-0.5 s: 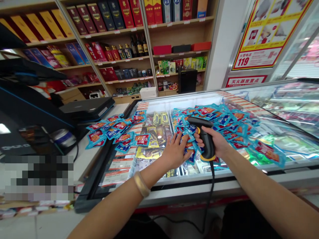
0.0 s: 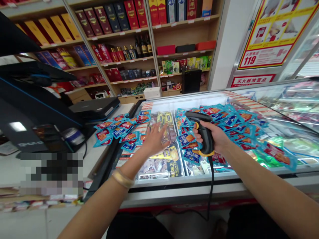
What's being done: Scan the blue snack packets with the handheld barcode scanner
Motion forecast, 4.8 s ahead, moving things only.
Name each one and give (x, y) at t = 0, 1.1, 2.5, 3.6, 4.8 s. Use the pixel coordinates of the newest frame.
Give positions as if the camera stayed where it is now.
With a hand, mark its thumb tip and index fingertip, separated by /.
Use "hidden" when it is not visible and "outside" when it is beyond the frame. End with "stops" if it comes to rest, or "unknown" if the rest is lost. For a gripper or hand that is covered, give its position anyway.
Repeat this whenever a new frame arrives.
black and yellow barcode scanner: (204, 131) (172, 140) (220, 137) (176, 137) (173, 141)
blue snack packet: (143, 138) (143, 125) (199, 141) (195, 138) (195, 138)
blue snack packet: (130, 137) (130, 137) (130, 137) (138, 138) (146, 132)
left hand: (169, 142)/(167, 125) (144, 126)/(146, 125) (197, 149)/(196, 132) (135, 134)/(139, 132) (153, 135)/(149, 131)
right hand: (198, 123)/(196, 127) (165, 131)/(165, 136) (214, 127)/(212, 130) (169, 128)/(169, 135) (164, 135)/(165, 139)

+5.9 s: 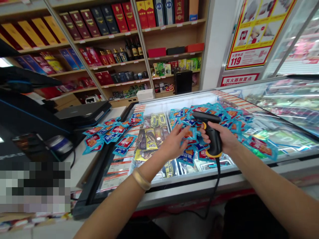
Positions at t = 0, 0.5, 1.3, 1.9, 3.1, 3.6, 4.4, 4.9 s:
black and yellow barcode scanner: (212, 132) (216, 137) (168, 135) (167, 136) (207, 125) (218, 140) (169, 134) (169, 135)
blue snack packet: (126, 142) (126, 142) (135, 134) (138, 133) (186, 139) (195, 141) hidden hidden
blue snack packet: (121, 151) (121, 151) (121, 151) (121, 151) (121, 151) (121, 151) (126, 144) (141, 129)
left hand: (185, 141)/(189, 128) (179, 140)/(178, 125) (132, 135)/(133, 136) (137, 133)/(136, 130) (175, 136)/(182, 129) (193, 148)/(196, 134) (133, 146)/(133, 142) (141, 128)/(146, 127)
right hand: (205, 123)/(203, 128) (209, 128)/(207, 133) (160, 128)/(162, 133) (160, 130)/(160, 134) (199, 117)/(197, 121) (210, 130)/(209, 135) (161, 127)/(162, 133) (162, 128)/(163, 133)

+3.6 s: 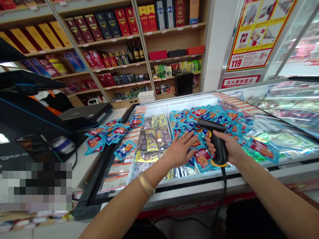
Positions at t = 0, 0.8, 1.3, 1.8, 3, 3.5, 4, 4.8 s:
black and yellow barcode scanner: (218, 141) (169, 136) (170, 136) (169, 138) (218, 136) (177, 122) (161, 118) (165, 120)
blue snack packet: (125, 150) (128, 145) (142, 131) (141, 132) (193, 139) hidden hidden hidden
left hand: (193, 149)/(197, 136) (134, 147)/(133, 144) (141, 130)/(146, 129) (145, 128)/(149, 131) (189, 146)/(192, 132) (138, 117)/(136, 110) (127, 123)/(123, 121) (146, 119)/(144, 116)
right hand: (210, 132)/(209, 137) (161, 129)/(163, 134) (162, 129)/(163, 134) (161, 130)/(162, 136) (211, 127)/(209, 132) (170, 114)/(170, 117) (155, 112)/(156, 115) (158, 113)/(159, 117)

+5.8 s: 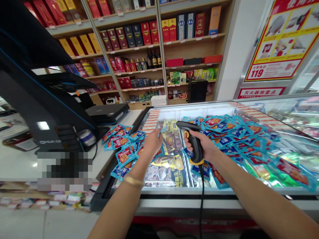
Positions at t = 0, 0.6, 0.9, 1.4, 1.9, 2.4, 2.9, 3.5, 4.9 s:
black and yellow barcode scanner: (194, 141) (193, 146) (192, 146) (220, 141) (243, 146) (231, 149) (187, 147) (187, 152) (241, 141)
blue snack packet: (160, 131) (166, 133) (166, 133) (191, 130) (210, 141) hidden hidden hidden hidden
blue snack packet: hidden hidden hidden hidden hidden hidden (153, 141) (163, 136) (214, 135)
left hand: (161, 134)/(163, 131) (167, 137)/(168, 134) (166, 137)/(166, 133) (184, 137)/(190, 129) (215, 161)/(213, 139) (168, 148)/(166, 132) (154, 136)/(157, 133) (165, 137)/(165, 134) (217, 144)/(216, 131)
right hand: (187, 131)/(187, 136) (184, 136)/(185, 142) (182, 136)/(184, 142) (210, 129)/(211, 134) (232, 134)/(232, 139) (221, 137)/(222, 143) (179, 136)/(180, 142) (179, 140)/(179, 147) (236, 129)/(234, 134)

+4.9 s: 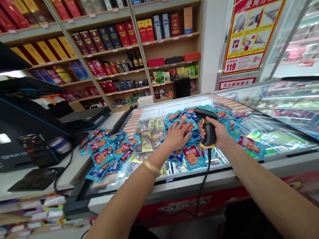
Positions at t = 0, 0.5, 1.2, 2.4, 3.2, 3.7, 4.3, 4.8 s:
black and yellow barcode scanner: (208, 127) (185, 125) (168, 138) (175, 131) (216, 123) (163, 135) (162, 146) (161, 148)
blue snack packet: (132, 141) (132, 137) (133, 132) (148, 123) (184, 123) hidden hidden hidden
blue snack packet: (123, 149) (123, 149) (123, 149) (123, 149) (123, 149) (127, 144) (125, 132) (128, 133)
left hand: (191, 133)/(191, 122) (147, 142)/(146, 129) (130, 126)/(136, 124) (151, 124)/(152, 120) (185, 124)/(185, 112) (135, 150)/(131, 141) (125, 123)/(135, 127) (125, 122)/(137, 125)
right hand: (204, 117)/(203, 121) (179, 115)/(178, 120) (160, 128)/(160, 133) (168, 121)/(168, 127) (211, 113)/(210, 116) (156, 126)/(157, 131) (154, 137)/(154, 142) (151, 139)/(153, 145)

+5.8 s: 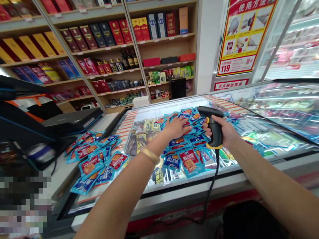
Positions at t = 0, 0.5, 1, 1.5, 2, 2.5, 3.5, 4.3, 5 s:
black and yellow barcode scanner: (214, 126) (190, 128) (155, 141) (159, 144) (158, 144) (157, 148) (219, 121) (169, 132) (157, 149)
blue snack packet: (117, 161) (117, 161) (125, 157) (135, 143) (129, 135) (125, 134) (186, 116) hidden hidden
left hand: (191, 126)/(188, 118) (143, 132)/(141, 120) (126, 169)/(127, 152) (134, 148)/(135, 141) (128, 133)/(132, 137) (125, 131)/(131, 135) (185, 120)/(186, 112) (140, 143)/(136, 132) unknown
right hand: (209, 116)/(207, 121) (182, 117)/(181, 122) (148, 132)/(146, 138) (152, 134)/(151, 141) (151, 134)/(150, 140) (148, 138)/(149, 144) (212, 111)/(211, 115) (161, 122)/(161, 127) (148, 140)/(147, 145)

